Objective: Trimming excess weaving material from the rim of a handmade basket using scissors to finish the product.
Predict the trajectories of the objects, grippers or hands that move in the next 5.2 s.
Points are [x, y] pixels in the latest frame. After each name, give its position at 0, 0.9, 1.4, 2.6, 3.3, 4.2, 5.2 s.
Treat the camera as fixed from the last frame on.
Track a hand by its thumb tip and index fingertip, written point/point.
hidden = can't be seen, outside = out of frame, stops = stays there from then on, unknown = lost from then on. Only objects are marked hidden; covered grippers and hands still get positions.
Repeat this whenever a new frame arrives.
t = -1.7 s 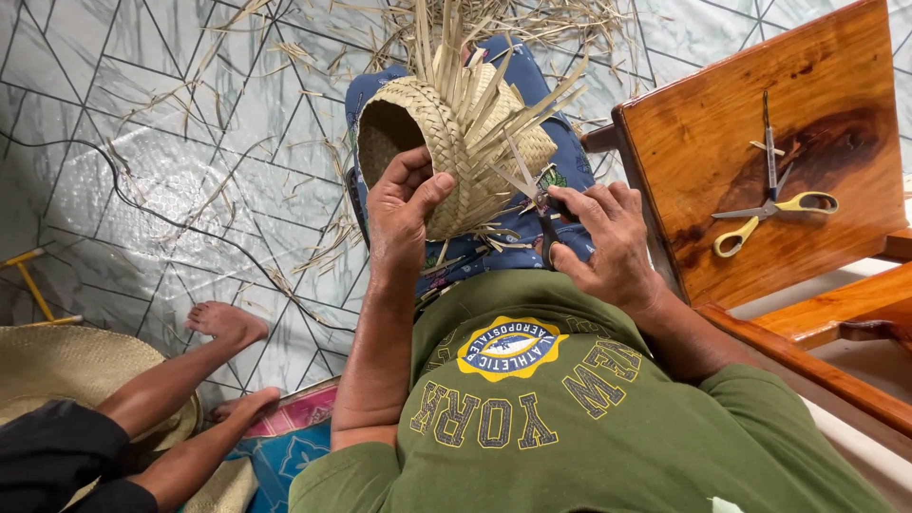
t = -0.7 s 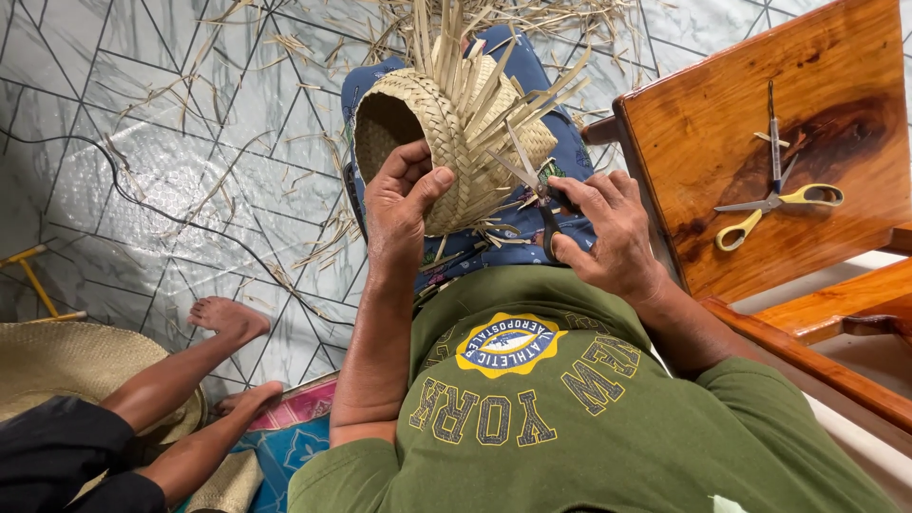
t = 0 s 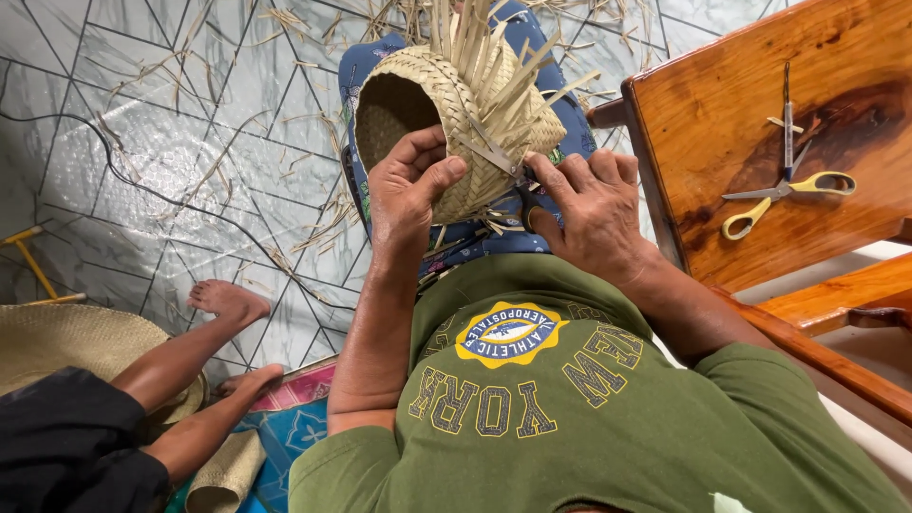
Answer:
woven straw basket: [456, 125] [451, 126] [450, 124] [453, 125] [443, 100] [440, 113] [440, 113]
black-handled scissors: [520, 178] [519, 190] [541, 188] [508, 190] [525, 205] [513, 188] [508, 180]
left hand: [464, 160]/[453, 130] [450, 166]/[439, 131] [435, 169]/[428, 135] [448, 167]/[429, 123] [452, 166]/[440, 140] [480, 164]/[472, 158] [468, 155]/[461, 151]
right hand: [526, 197]/[526, 151] [529, 212]/[522, 176] [544, 215]/[544, 165] [521, 209]/[520, 172] [530, 223]/[526, 190] [519, 215]/[525, 175] [520, 194]/[518, 172]

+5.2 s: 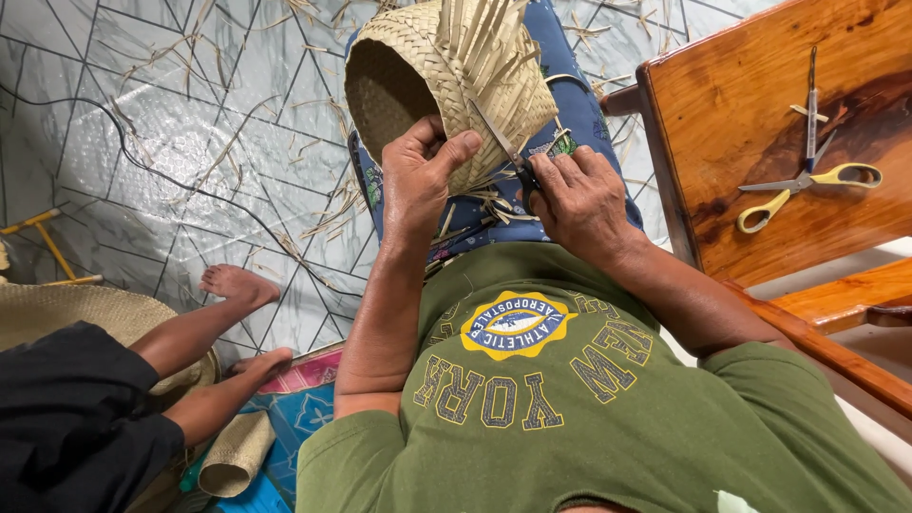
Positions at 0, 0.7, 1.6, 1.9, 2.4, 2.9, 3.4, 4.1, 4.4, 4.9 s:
black-handled scissors: [519, 162] [553, 156] [525, 174] [527, 168] [522, 157] [517, 156] [524, 168] [542, 175] [528, 163] [521, 159]
left hand: [478, 135]/[470, 131] [465, 151]/[458, 144] [460, 143]/[457, 142] [465, 148]/[462, 148] [481, 146]/[477, 149] [478, 145]/[475, 141] [430, 151]/[426, 142] [426, 135]/[421, 149] [439, 124]/[420, 159] [462, 139]/[444, 153]
right hand: [531, 178]/[530, 154] [553, 198]/[562, 142] [537, 198]/[538, 155] [543, 189]/[539, 152] [535, 173]/[531, 137] [527, 176]/[528, 139] [533, 190]/[528, 156] [547, 186]/[552, 144] [543, 185]/[543, 140] [542, 184]/[535, 143]

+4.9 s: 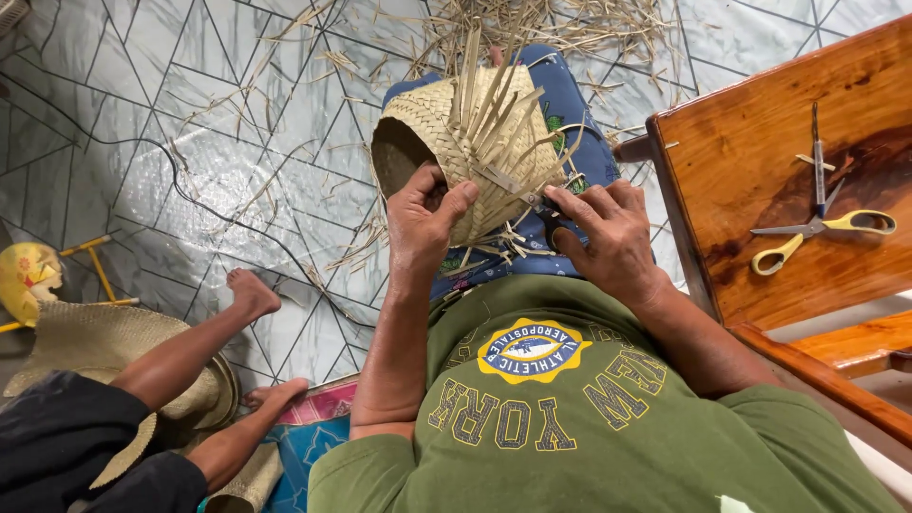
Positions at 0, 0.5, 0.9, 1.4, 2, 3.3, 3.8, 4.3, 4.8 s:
woven straw basket: [467, 151] [465, 144] [462, 143] [460, 155] [459, 154] [471, 143] [471, 146] [469, 147] [462, 116]
black-handled scissors: [534, 201] [526, 200] [521, 201] [526, 196] [524, 197] [532, 212] [533, 205] [525, 191] [568, 199]
left hand: [482, 182]/[465, 194] [487, 182]/[479, 186] [479, 179]/[472, 186] [474, 185]/[463, 199] [474, 183]/[459, 197] [462, 180]/[455, 177] [475, 192]/[466, 199] [485, 185]/[476, 197] [420, 118]/[426, 122]
right hand: [553, 223]/[547, 187] [532, 217]/[534, 186] [533, 217]/[531, 179] [546, 204]/[528, 171] [542, 207]/[534, 181] [540, 235]/[542, 192] [545, 220]/[535, 183] [541, 205]/[533, 176] [561, 226]/[566, 185]

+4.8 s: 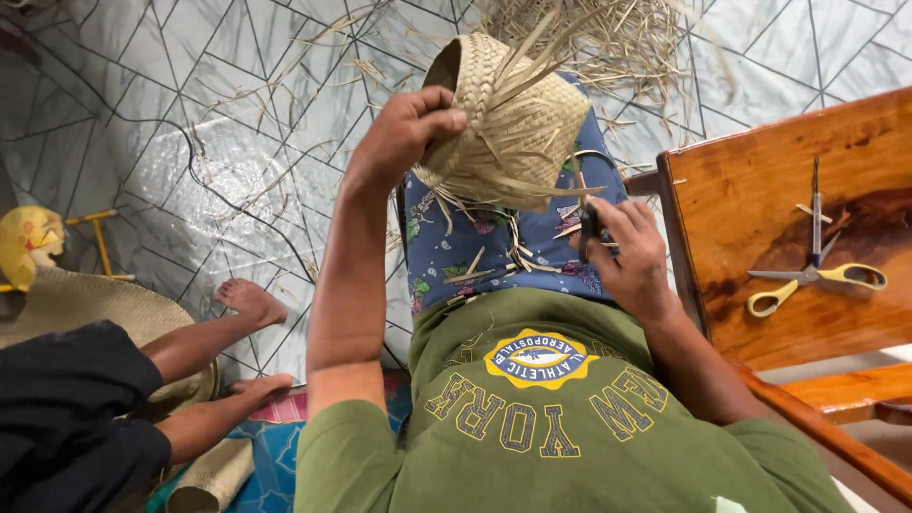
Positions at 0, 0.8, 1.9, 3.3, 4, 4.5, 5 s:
woven straw basket: [499, 123] [495, 118] [503, 150] [488, 182] [480, 177] [481, 182] [479, 163]
black-handled scissors: [587, 214] [574, 235] [547, 251] [546, 246] [532, 240] [540, 244] [535, 248]
left hand: [460, 119]/[464, 123] [492, 114]/[478, 102] [466, 163]/[468, 164] [440, 234]/[443, 239] [462, 216]/[457, 206] [480, 215]/[475, 212] [452, 143]/[468, 163]
right hand: [576, 239]/[588, 200] [566, 261]/[571, 223] [549, 252]/[546, 228] [546, 249]/[546, 237] [547, 243]/[538, 222] [541, 250]/[539, 234] [543, 250]/[536, 229]

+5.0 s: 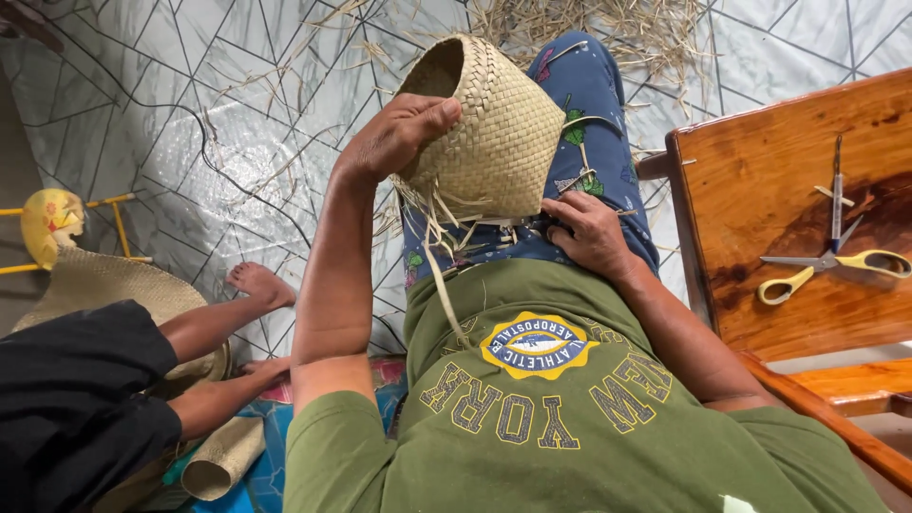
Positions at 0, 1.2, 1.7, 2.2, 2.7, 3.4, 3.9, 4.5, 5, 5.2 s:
woven straw basket: [479, 128] [500, 105] [499, 104] [509, 102] [517, 102] [514, 100] [507, 104] stops
left hand: [451, 106]/[468, 130] [472, 87]/[470, 107] [462, 86]/[464, 106] [483, 76]/[487, 95] [493, 79]/[496, 98] [503, 181]/[497, 127] [509, 188]/[475, 128] [503, 194]/[492, 157] [496, 192]/[487, 158] [493, 197]/[485, 161]

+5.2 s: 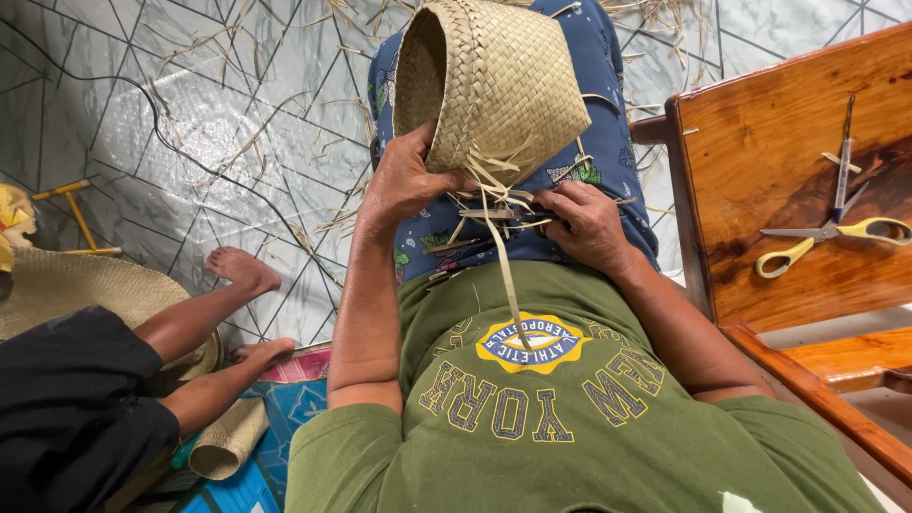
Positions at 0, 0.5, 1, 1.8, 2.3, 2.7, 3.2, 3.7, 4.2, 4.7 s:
woven straw basket: [489, 90] [486, 91] [488, 91] [488, 91] [488, 91] [488, 92] [478, 106] [492, 102] [491, 97] [487, 83]
black-handled scissors: [519, 215] [517, 213] [518, 213] [520, 212] [520, 212] [519, 214] [550, 218] [579, 226] [554, 216] [587, 221]
left hand: [479, 188]/[467, 148] [472, 187]/[464, 141] [473, 190]/[464, 145] [473, 191]/[463, 145] [470, 189]/[460, 143] [473, 188]/[463, 142] [501, 175]/[471, 118] [493, 136]/[483, 126] [494, 143]/[479, 139] [426, 101]/[433, 99]
right hand: [536, 218]/[534, 196] [537, 215]/[528, 191] [537, 216]/[529, 190] [540, 214]/[530, 191] [537, 215]/[531, 192] [536, 216]/[529, 192] [553, 224]/[546, 202] [566, 240]/[572, 204] [554, 237]/[555, 199] [577, 234]/[583, 193]

